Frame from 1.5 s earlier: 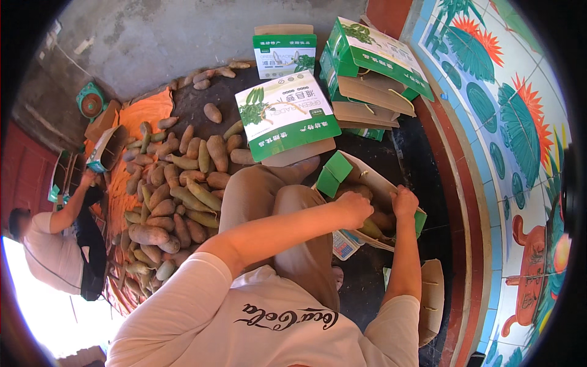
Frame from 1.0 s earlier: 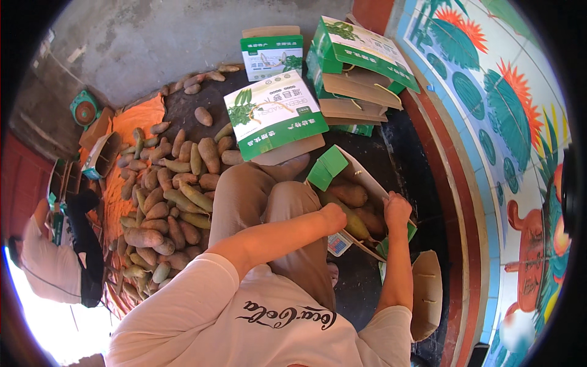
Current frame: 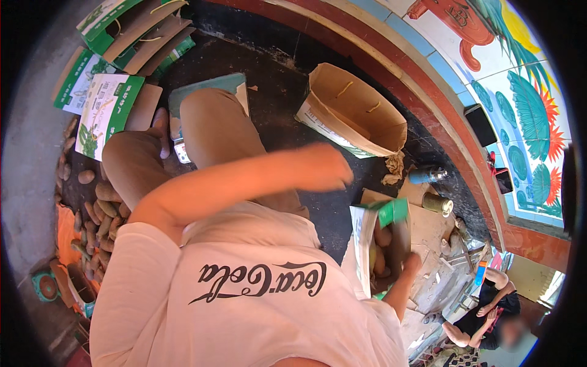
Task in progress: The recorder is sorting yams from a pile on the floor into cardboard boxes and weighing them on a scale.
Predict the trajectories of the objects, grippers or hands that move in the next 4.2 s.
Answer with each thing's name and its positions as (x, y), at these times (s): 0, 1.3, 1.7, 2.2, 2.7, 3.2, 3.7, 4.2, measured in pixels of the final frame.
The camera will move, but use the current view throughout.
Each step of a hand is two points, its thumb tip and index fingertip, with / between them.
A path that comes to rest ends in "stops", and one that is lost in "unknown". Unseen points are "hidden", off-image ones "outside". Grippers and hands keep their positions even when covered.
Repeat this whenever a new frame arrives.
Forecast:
open cardboard box with yellow rope handles: (353, 113) (262, 66) (196, 73) (195, 84) (186, 87) (195, 83) (184, 92) (186, 95)
slim brown yam: hidden hidden hidden hidden hidden hidden (146, 217) (103, 125)
left hand: (339, 188)/(342, 182) (140, 195)/(140, 194) (183, 223)/(183, 224) (205, 249)/(198, 241) (205, 247)/(199, 240) (213, 240)/(206, 240) (149, 219)/(146, 231) (102, 135)/(93, 138)
right hand: (408, 259)/(410, 256) (296, 94)/(294, 83) (229, 72)/(226, 65) (221, 100)/(217, 94) (209, 110)/(205, 107) (211, 113)/(213, 106) (193, 119)/(198, 112) (192, 122)/(197, 116)

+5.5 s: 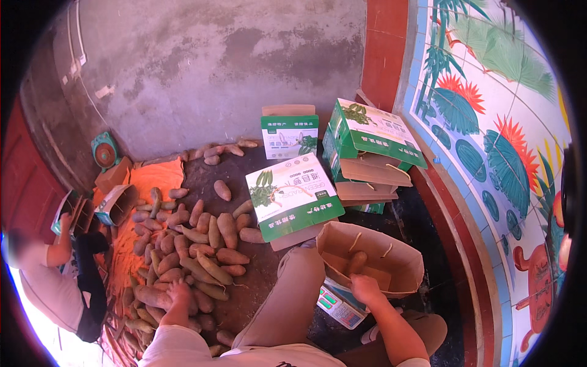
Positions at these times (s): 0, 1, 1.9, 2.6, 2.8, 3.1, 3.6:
open cardboard box with yellow rope handles: (370, 261) (367, 264) (369, 267) (369, 267) (369, 267) (365, 277) (365, 272)
large reddish yam: (154, 296) (157, 286) (350, 230) (360, 268) (355, 262) (341, 277) (341, 277)
left hand: (188, 287)/(184, 281) (164, 280)/(154, 271) (335, 220)/(330, 208) (216, 329)/(216, 318) (212, 335)/(212, 326) (205, 337)/(204, 326) (198, 332)/(198, 324)
right hand: (350, 286)/(355, 284) (344, 283)/(349, 280) (361, 256)/(371, 220) (370, 284)/(370, 260) (367, 274)/(367, 254) (361, 273)/(365, 263) (339, 296)/(345, 283)

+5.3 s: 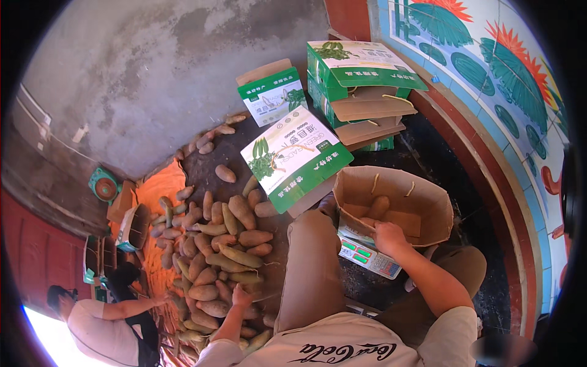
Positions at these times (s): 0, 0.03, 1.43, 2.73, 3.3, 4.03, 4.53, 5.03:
thick brown yam: (258, 292) (258, 285) (393, 202) (407, 215) stops
oval tan yam: hidden hidden hidden hidden hidden hidden (257, 236) (355, 218)
left hand: (261, 293)/(246, 283) (263, 289)/(247, 279) (283, 206)/(279, 194) (282, 322)/(283, 312) (282, 321)/(281, 314) (280, 325)/(276, 316) (259, 248)/(247, 237) (349, 240)/(342, 206)
right hand: (375, 235)/(380, 231) (375, 233)/(380, 229) (402, 219)/(399, 189) (380, 247)/(382, 240) (382, 250)/(382, 241) (380, 249)/(381, 242) (365, 242)/(370, 225) (372, 216)/(358, 205)

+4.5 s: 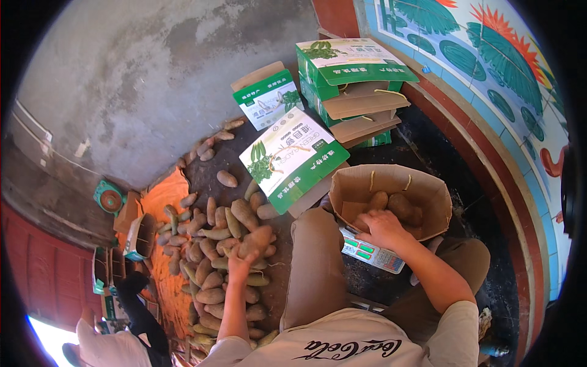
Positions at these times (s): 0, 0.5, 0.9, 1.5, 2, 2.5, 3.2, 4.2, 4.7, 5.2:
oval tan yam: (256, 242) (342, 218) (381, 194) (385, 204) stops
long pinkish-brown yam: hidden hidden hidden (233, 297) (233, 297) (233, 297) (234, 298) (268, 219) (352, 206) (390, 194)
left hand: (259, 253)/(247, 244) (341, 240)/(330, 207) (274, 221)/(255, 197) (247, 312)/(239, 303) (237, 318)/(226, 304) (237, 316)/(233, 306) (240, 303)/(223, 293) (245, 248)/(238, 219) (332, 236)/(315, 204) (236, 241)/(232, 233)
right hand: (362, 240)/(367, 224) (362, 215)/(349, 204) (384, 193)/(389, 187) (372, 221)/(376, 213) (374, 248)/(379, 238) (374, 247)/(382, 242) (372, 245)/(379, 239) (347, 225)/(345, 209) (389, 183)/(376, 186) (406, 181)/(409, 181)

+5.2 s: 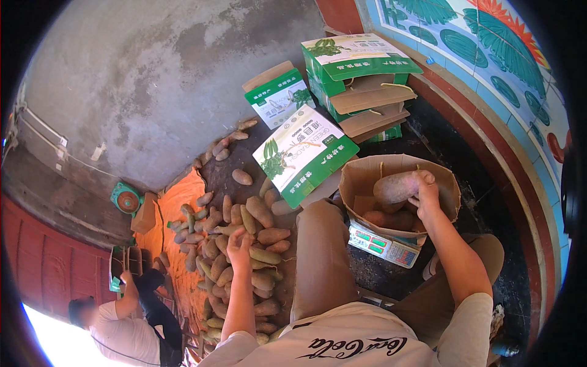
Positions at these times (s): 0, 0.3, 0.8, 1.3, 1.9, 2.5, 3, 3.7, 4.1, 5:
long pinkish-brown yam: (400, 187) (387, 202) (388, 204) (389, 188) (369, 192) stops
long green yam: hidden hidden hidden hidden hidden hidden hidden (275, 194) (412, 226) (412, 226)
left hand: (249, 236)/(245, 228) (256, 278)/(250, 276) (266, 303)/(259, 299) (269, 300)/(264, 296) (265, 307)/(259, 301) (264, 325)/(259, 320) (249, 329)/(246, 326) (248, 210)/(241, 195) (357, 193)/(346, 168) (261, 307)/(257, 304)
right hand: (416, 174)/(418, 174) (417, 183)/(419, 180) (409, 200)/(415, 189) (404, 202)/(409, 188) (397, 190)/(397, 184) (411, 193)/(414, 193) (406, 197)/(409, 197) (400, 171)/(401, 169) (422, 153)/(421, 150) (409, 173)/(412, 169)

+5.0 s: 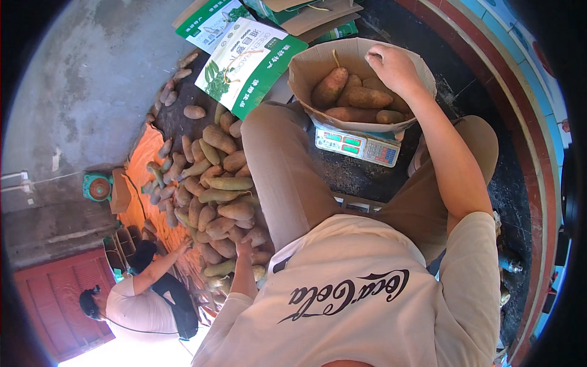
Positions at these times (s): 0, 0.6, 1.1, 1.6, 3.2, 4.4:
open cardboard box with yellow rope handles: (361, 87) (361, 87) (361, 87) (361, 87) (361, 87) (394, 100)
left hand: (249, 238)/(245, 236) (270, 247)/(264, 242) (285, 252)/(281, 248) (263, 209)/(263, 205) (217, 136)/(216, 126) (328, 89)/(327, 89)
right hand: (371, 56)/(373, 53) (379, 75)/(382, 75) (375, 86)/(378, 85) (488, 80)/(489, 76) (439, 263)/(441, 267) (442, 96)/(446, 90)

